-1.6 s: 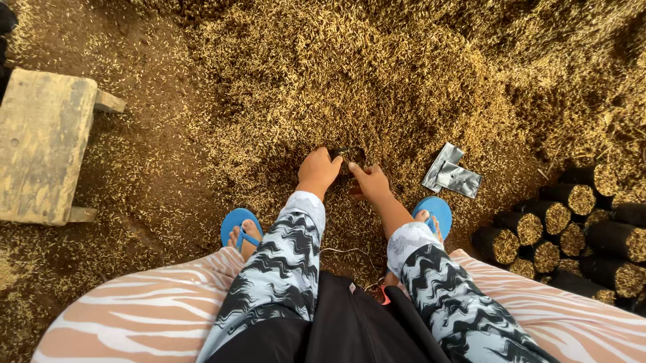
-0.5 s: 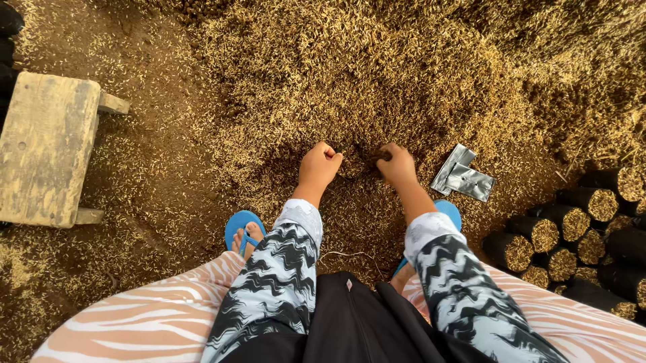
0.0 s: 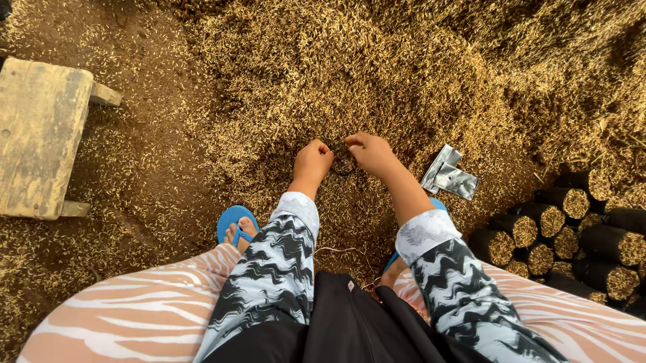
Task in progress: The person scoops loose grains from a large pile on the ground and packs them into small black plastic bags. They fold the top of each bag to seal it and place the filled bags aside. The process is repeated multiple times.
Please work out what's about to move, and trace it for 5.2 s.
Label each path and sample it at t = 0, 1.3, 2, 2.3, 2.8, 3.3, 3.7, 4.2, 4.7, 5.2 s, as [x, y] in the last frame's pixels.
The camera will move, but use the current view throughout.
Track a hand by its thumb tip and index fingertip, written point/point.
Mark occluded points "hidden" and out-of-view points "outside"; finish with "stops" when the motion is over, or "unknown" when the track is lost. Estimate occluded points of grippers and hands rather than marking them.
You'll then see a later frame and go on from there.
right hand: [356, 147]/[348, 140] [344, 148]/[350, 141] [361, 145]/[367, 144] [366, 158]/[361, 143] [348, 150]/[341, 143] [356, 186]/[337, 156] [373, 150]/[366, 139] [373, 167]/[369, 157] [356, 151]/[348, 140] [342, 177]/[339, 155]

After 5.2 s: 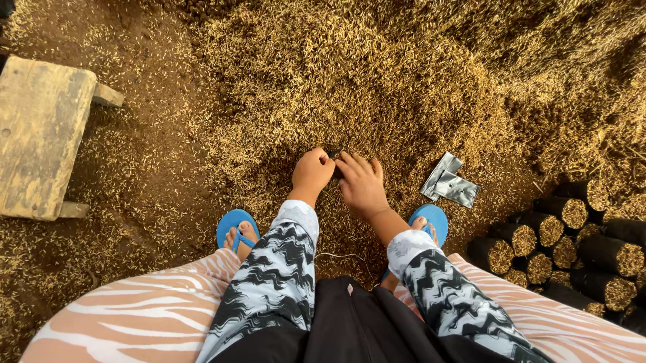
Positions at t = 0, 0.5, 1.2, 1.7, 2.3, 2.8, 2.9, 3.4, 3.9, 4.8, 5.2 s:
small black plastic bag: [338, 165] [344, 165] [346, 163] [338, 163] [497, 104] [602, 183] [588, 186] [576, 162] [576, 162] hidden hidden
small black plastic bag: [456, 189] [456, 189] [456, 189] [456, 189] [456, 189] [456, 189] [456, 189] [456, 189] [435, 158] [372, 139] [376, 136]
left hand: [331, 162]/[326, 165] [341, 154]/[337, 145] [343, 153]/[338, 148] [336, 161]/[329, 164] [449, 133]/[444, 133] [502, 183]/[495, 185] [496, 180]/[489, 181] [460, 161]/[456, 162] [430, 153]/[423, 156] [371, 143]/[366, 147] [368, 140]/[364, 142]
right hand: [343, 180]/[341, 158] [352, 165]/[361, 159] [350, 159]/[360, 151] [338, 187]/[339, 145] [486, 128]/[501, 80] [590, 197]/[611, 169] [575, 203]/[597, 178] [565, 173]/[590, 150] [436, 174]/[443, 156] [380, 131]/[386, 131] [386, 135]/[387, 140]

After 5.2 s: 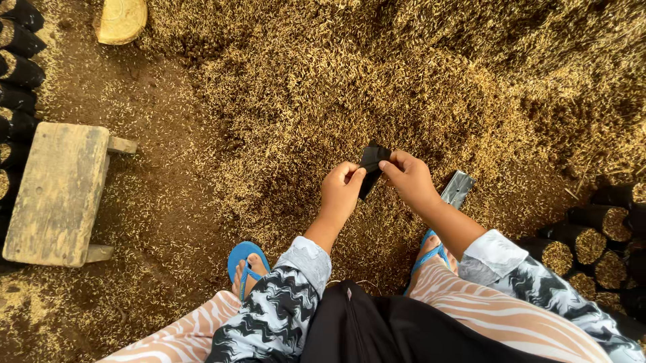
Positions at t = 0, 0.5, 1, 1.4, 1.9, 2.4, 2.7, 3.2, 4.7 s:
small black plastic bag: [371, 167] [375, 186] [383, 173] [393, 159] [386, 166] [394, 169] [389, 173] [381, 171] [382, 168]
left hand: [363, 172]/[360, 173] [371, 168]/[371, 174] [377, 169]/[373, 167] [374, 174]/[374, 162] [366, 171]/[361, 165] [385, 169]/[370, 158] [368, 163]/[366, 167] [355, 171]/[354, 170] [358, 162]/[358, 159]
right hand: [382, 165]/[385, 169] [384, 183]/[383, 176] [389, 177]/[395, 166] [414, 162]/[416, 156] [402, 177]/[406, 159] [404, 174]/[406, 160] [397, 178]/[395, 168] [425, 163]/[419, 152] [408, 167]/[414, 167]

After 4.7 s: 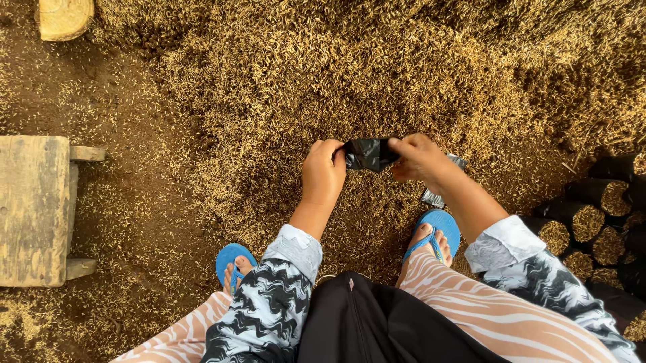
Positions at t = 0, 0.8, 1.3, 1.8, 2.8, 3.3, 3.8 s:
small black plastic bag: [367, 154] [370, 156] [384, 158] [374, 159] [369, 156] [352, 161] [291, 138]
left hand: [341, 150]/[342, 147] [344, 152]/[345, 147] [361, 158]/[358, 146] [350, 134]/[342, 156] [370, 166]/[351, 155] [350, 167]/[348, 164] [274, 134]/[270, 140]
right hand: [395, 150]/[402, 149] [382, 158]/[376, 153] [404, 136]/[387, 144] [360, 184]/[358, 171] [401, 136]/[353, 152] [368, 150]/[347, 154] [367, 206]/[341, 194]

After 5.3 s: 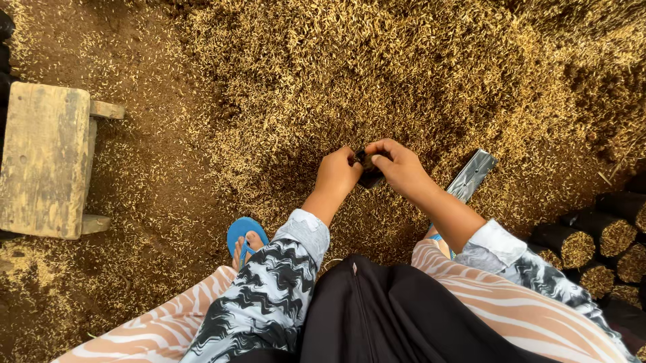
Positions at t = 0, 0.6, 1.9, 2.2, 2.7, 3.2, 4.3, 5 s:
small black plastic bag: [368, 169] [366, 160] [363, 157] [364, 160] [369, 161] [372, 161] stops
left hand: [358, 166]/[353, 160] [355, 161]/[348, 149] [358, 170]/[350, 151] [356, 172]/[348, 149] [357, 168]/[346, 149] [360, 160]/[353, 158] [355, 163]/[351, 163] [357, 163]/[353, 164]
right hand: [374, 158]/[369, 149] [412, 117]/[441, 85] [385, 145]/[392, 140] [384, 151]/[379, 144] [398, 149]/[403, 131] [403, 145]/[405, 128] [385, 148]/[388, 142] [407, 131]/[407, 109]

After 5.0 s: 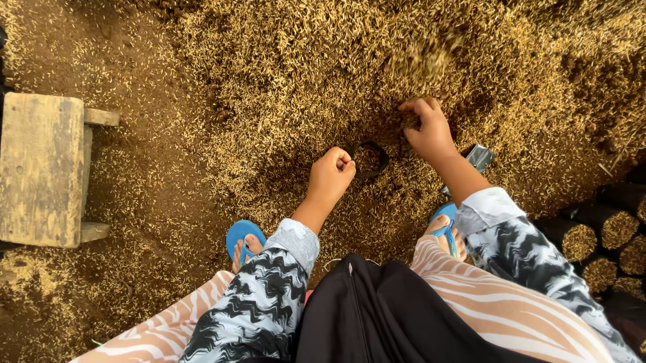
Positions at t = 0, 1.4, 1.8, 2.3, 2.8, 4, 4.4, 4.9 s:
left hand: [353, 165]/[349, 166] [348, 174]/[345, 171] [329, 150]/[329, 147] [365, 154]/[359, 155] [355, 188]/[346, 191] [354, 172]/[349, 172] [364, 144]/[363, 146] [351, 163]/[347, 162]
right hand: [404, 131]/[403, 109] [375, 202]/[361, 179] [384, 197]/[376, 177] [375, 180]/[387, 171] [380, 170]/[386, 157] [369, 190]/[362, 171] [388, 180]/[380, 171] [381, 200]/[368, 170]

